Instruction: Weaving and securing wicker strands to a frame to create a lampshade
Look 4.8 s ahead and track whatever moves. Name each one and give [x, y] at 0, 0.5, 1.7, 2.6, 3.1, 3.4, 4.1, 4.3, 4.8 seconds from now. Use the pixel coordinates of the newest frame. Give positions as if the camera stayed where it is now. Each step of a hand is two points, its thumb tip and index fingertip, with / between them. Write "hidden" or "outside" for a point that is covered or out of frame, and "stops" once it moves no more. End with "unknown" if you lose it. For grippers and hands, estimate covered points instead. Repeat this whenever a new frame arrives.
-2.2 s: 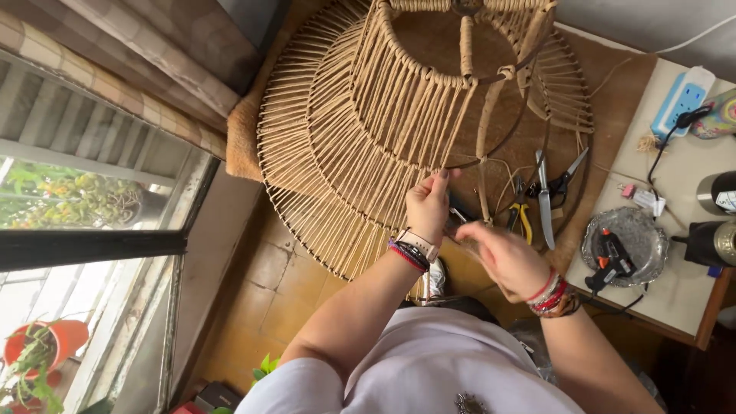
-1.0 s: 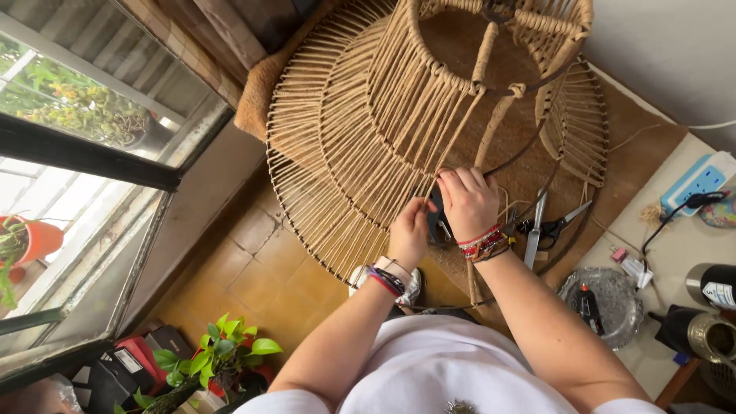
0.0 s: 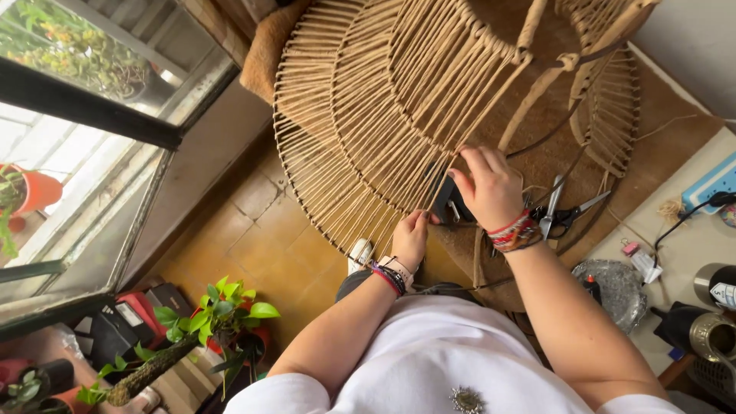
short wicker strand: [458, 149] [448, 175] [451, 186] [422, 224] [423, 217] [426, 203] [448, 173] stops
left hand: [426, 215]/[437, 221] [422, 228]/[427, 226] [450, 246]/[458, 248] [403, 280]/[412, 286] [405, 281]/[414, 287] [398, 284]/[397, 287] [442, 198]/[448, 193] [435, 207]/[453, 200] [433, 194]/[452, 186]
right hand: [451, 168]/[459, 153] [491, 200]/[478, 198] [452, 209]/[447, 205] [436, 287]/[424, 277] [436, 234]/[432, 219] [426, 202]/[427, 200] [433, 234]/[436, 214] [425, 241]/[433, 216] [425, 248]/[424, 236]

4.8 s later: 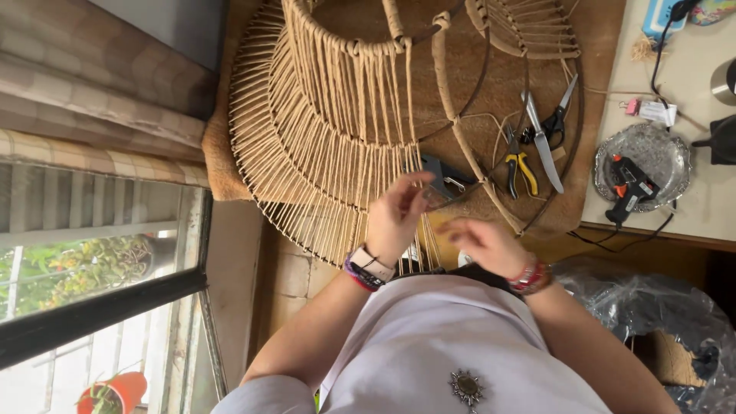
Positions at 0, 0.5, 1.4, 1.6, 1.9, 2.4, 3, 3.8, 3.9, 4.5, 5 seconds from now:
black-handled scissors: [555, 120] [555, 120] [562, 102] [563, 99] [584, 89] [519, 137] [436, 91] [510, 146] [533, 169] [668, 290] outside
short wicker strand: [420, 170] [489, 177] [422, 166] [408, 163] [415, 152] [403, 146] [404, 150] [484, 194] [511, 204] [726, 229] outside
left hand: [420, 194]/[431, 177] [430, 155]/[417, 132] [425, 206]/[447, 225] [430, 207]/[453, 225] [430, 210]/[445, 227] [406, 209]/[418, 227] [402, 213]/[411, 232] [457, 250]/[459, 261] [467, 255]/[470, 264] [703, 305]/[701, 323] outside
right hand: [449, 239]/[441, 229] [545, 215]/[525, 231] [545, 125]/[561, 115] [542, 126]/[563, 115] [575, 102]/[577, 97] [539, 182]/[518, 134] [430, 117]/[463, 84] [505, 177]/[522, 165] [536, 206]/[541, 200] [660, 318]/[671, 297] outside

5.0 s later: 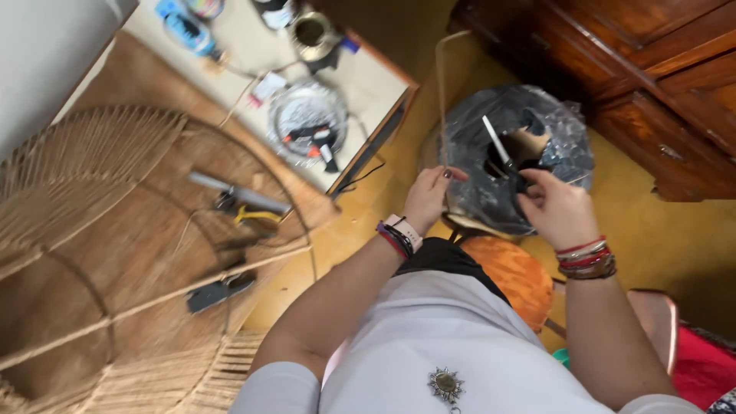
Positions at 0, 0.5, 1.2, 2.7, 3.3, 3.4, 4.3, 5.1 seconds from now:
black-handled scissors: [512, 173] [522, 123] [378, 89] stops
short wicker strand: [443, 115] outside hidden hidden hidden hidden hidden hidden
long wicker strand: hidden hidden [552, 125] [609, 93] [548, 102] [533, 103] [447, 246] [459, 267]
left hand: [444, 170]/[465, 179] [487, 105]/[489, 46] [386, 98]/[375, 82] [566, 111]/[585, 102] [487, 141]/[492, 145] [452, 151]/[455, 162] [374, 270]/[380, 284] [374, 273]/[358, 263]
right hand: [522, 198]/[522, 176] [530, 151]/[530, 128] [464, 158]/[467, 125] [562, 136]/[560, 128] [572, 104]/[570, 106] [565, 98]/[560, 101] [512, 234]/[516, 224] [507, 253]/[513, 247]

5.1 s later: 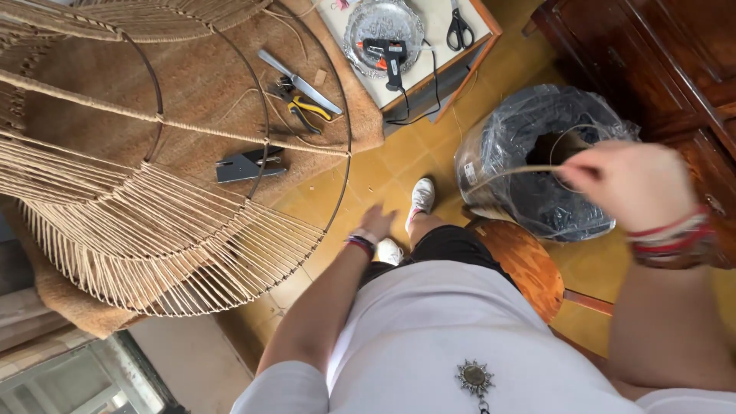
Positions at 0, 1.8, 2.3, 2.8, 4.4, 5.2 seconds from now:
long wicker strand: [512, 171] [523, 176] [505, 161] [512, 174] [533, 143] [495, 170]
left hand: [398, 211]/[382, 202] [383, 206]/[368, 220] [407, 184]/[412, 186] [472, 189]/[478, 181] [388, 190]/[387, 199] [457, 182]/[448, 144]
right hand: [564, 171]/[571, 169] [628, 166]/[636, 164] [588, 168]/[587, 164] [543, 179]/[548, 175] [619, 156]/[627, 154] [528, 174]/[538, 175]

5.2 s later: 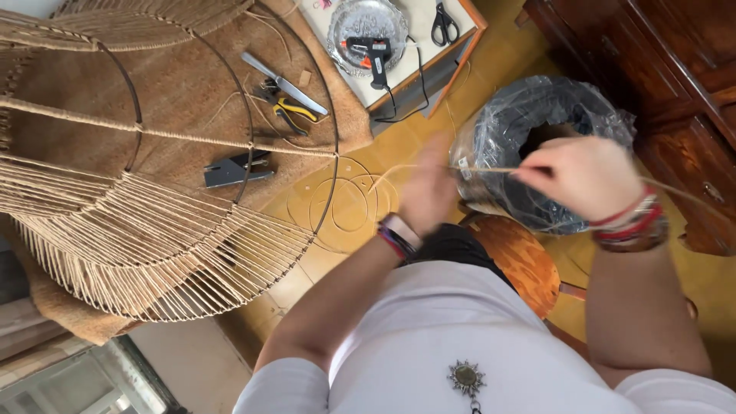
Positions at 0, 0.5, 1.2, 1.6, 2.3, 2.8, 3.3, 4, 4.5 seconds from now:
black-handled scissors: [443, 22] [443, 22] [443, 22] [443, 22] [443, 22] [443, 22] [425, 4] [553, 47] [674, 17]
long wicker strand: [483, 169] [522, 149] [493, 161] [483, 154] [456, 82] [451, 29] [453, 30] [489, 58] [609, 26]
left hand: [449, 180]/[438, 142] [377, 193]/[378, 209] [391, 195]/[383, 190] [403, 182]/[407, 190] [450, 88]/[452, 81] [439, 34]/[445, 43] [429, 45]/[440, 52] [465, 66]/[470, 75] [586, 23]/[588, 38]
right hand: [517, 172]/[527, 172] [601, 152]/[606, 149] [566, 159]/[574, 154] [570, 149]/[579, 150] [470, 82]/[476, 81] [456, 18]/[462, 25] [429, 22]/[440, 1] [531, 82]/[533, 60] [617, 60]/[601, 51]

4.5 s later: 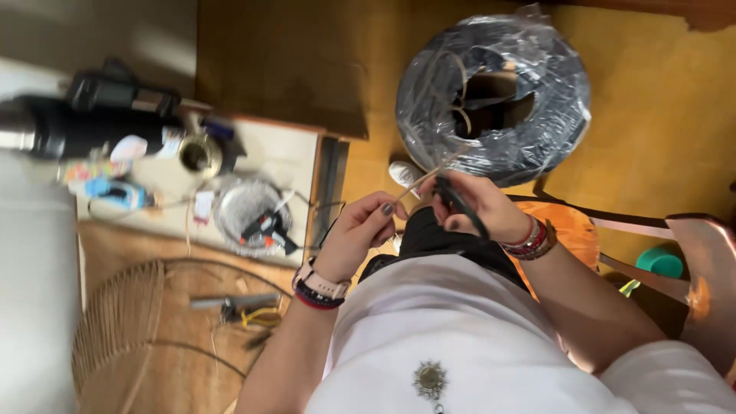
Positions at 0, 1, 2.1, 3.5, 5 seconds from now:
black-handled scissors: [451, 198] [286, 164] [253, 291] [253, 291] hidden
yellow-handled pliers: [255, 317] [255, 317] [255, 320] outside outside
long wicker strand: [414, 186] [254, 205] outside outside outside
left hand: [391, 205]/[405, 213] [258, 229]/[269, 220] outside outside outside
right hand: [443, 227]/[429, 194] [328, 159]/[317, 145] [284, 330]/[251, 311] outside [219, 408]/outside

